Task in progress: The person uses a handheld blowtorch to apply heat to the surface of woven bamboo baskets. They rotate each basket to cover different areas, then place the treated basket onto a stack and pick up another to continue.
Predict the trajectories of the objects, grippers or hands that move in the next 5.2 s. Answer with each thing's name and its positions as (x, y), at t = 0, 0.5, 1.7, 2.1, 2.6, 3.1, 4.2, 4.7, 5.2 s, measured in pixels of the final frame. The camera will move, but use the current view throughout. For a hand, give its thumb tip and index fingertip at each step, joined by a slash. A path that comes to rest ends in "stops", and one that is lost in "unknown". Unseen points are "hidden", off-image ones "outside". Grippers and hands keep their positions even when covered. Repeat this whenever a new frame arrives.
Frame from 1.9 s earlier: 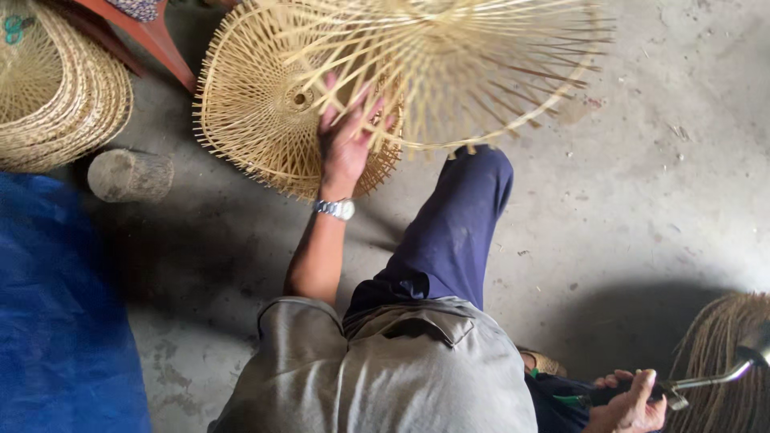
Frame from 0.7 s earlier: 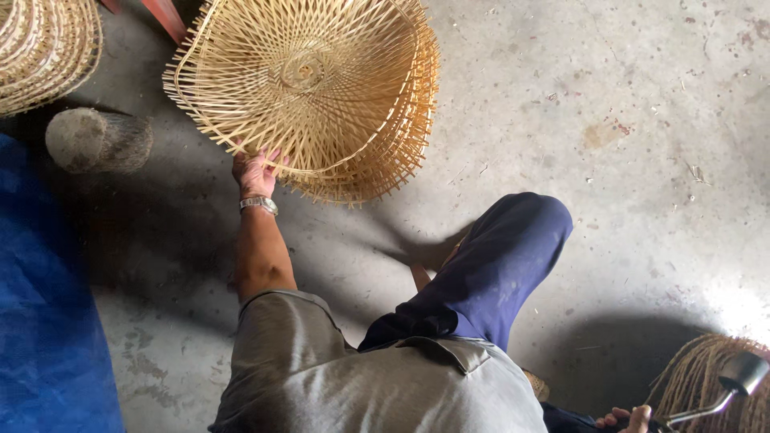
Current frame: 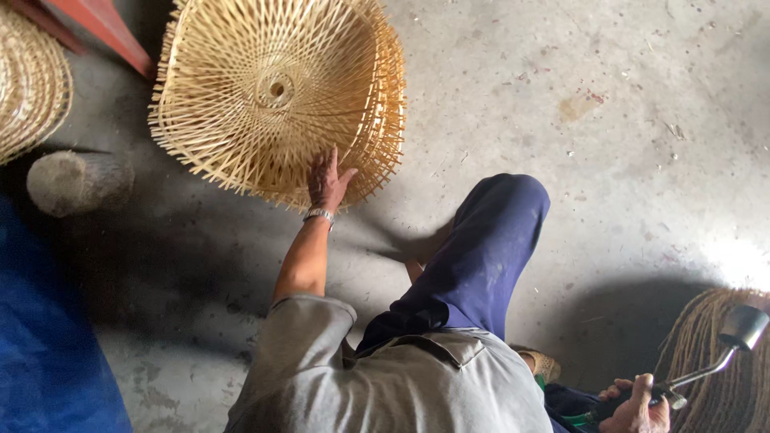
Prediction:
woven bamboo basket: (272, 90) (267, 91) (590, 183) stops
blowtorch with green hose: (688, 380) (685, 404) outside outside outside outside outside outside outside
left hand: (353, 168)/(330, 143) (339, 160)/(337, 148) outside outside outside outside outside unknown
right hand: (645, 379)/(637, 383) (642, 398)/(634, 403) outside outside outside outside outside outside outside

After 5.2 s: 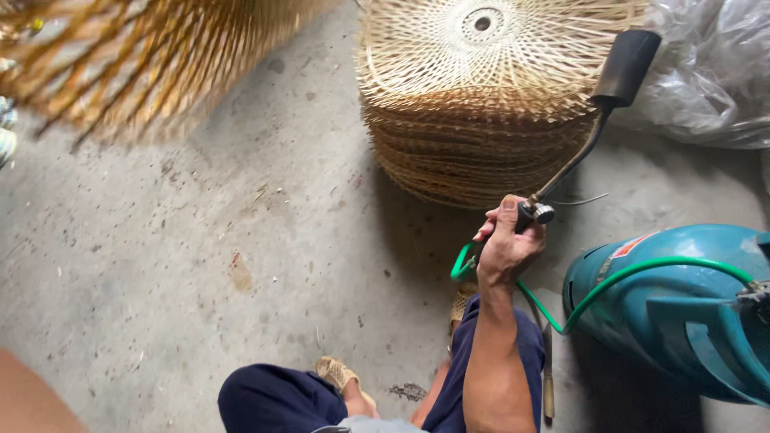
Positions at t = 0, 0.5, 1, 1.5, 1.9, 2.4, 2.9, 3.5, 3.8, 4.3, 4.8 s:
blowtorch with green hose: (553, 180) (539, 198) (492, 212) (461, 221) (445, 208) (348, 263) (266, 296) (261, 297) (291, 280) (315, 262) (321, 254)
woven bamboo basket: (162, 54) (165, 273) (284, 280) (287, 290) (198, 282) (75, 423) outside (84, 432) (92, 432) (110, 397) (118, 384)
woven bamboo basket: hidden (206, 232) (295, 266) (335, 269) stops
left hand: (160, 23)/(160, 21) (92, 176)/(90, 178) (325, 308)/(327, 296) (350, 332)/(344, 320) (203, 275)/(203, 273) (15, 289)/(0, 296) (28, 303)/(15, 308) (49, 298)/(36, 311) (40, 312)/(24, 324) (3, 344)/outside outside
right hand: (511, 199)/(506, 203) (501, 218)/(498, 224) (460, 235)/(464, 237) (439, 243)/(448, 250) (432, 237)/(439, 243) (362, 295)/(370, 298) (293, 326)/(308, 318) (295, 329)/(314, 317) (324, 311)/(345, 301) (339, 299)/(356, 300) (347, 286)/(364, 294)

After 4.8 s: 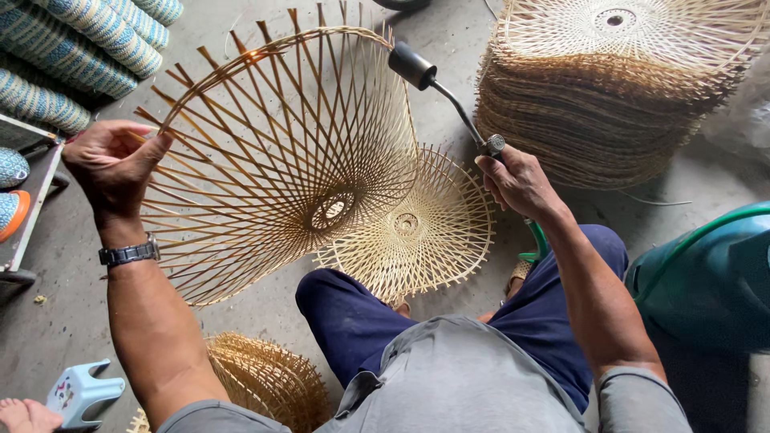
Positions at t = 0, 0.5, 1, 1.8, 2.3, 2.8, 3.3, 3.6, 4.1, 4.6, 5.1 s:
blowtorch with green hose: (469, 125) (478, 125) (481, 142) (461, 144) (454, 157) (427, 173) (431, 128) (462, 132) (479, 136) (487, 117) (480, 148)
woven bamboo basket: (295, 168) (288, 167) (277, 159) (268, 160) (268, 168) (263, 173) (275, 165) (273, 169) (255, 155) stops
left hand: (160, 141)/(149, 141) (122, 147)/(115, 150) (98, 155)/(85, 159) (96, 160)/(88, 167) (89, 161)/(82, 170) (95, 152)/(91, 163) (128, 148)/(120, 153) (108, 153)/(101, 162) (45, 176)/(44, 177) (31, 181)/(42, 193) (34, 182)/(42, 193)
right hand: (483, 158)/(490, 174) (491, 159)/(499, 177) (493, 165)/(501, 185) (480, 175)/(490, 192) (469, 186)/(480, 204) (456, 189)/(463, 204) (450, 153)/(459, 166) (474, 155)/(486, 176) (489, 167)/(501, 186) (496, 145)/(501, 162) (490, 174)/(496, 189)

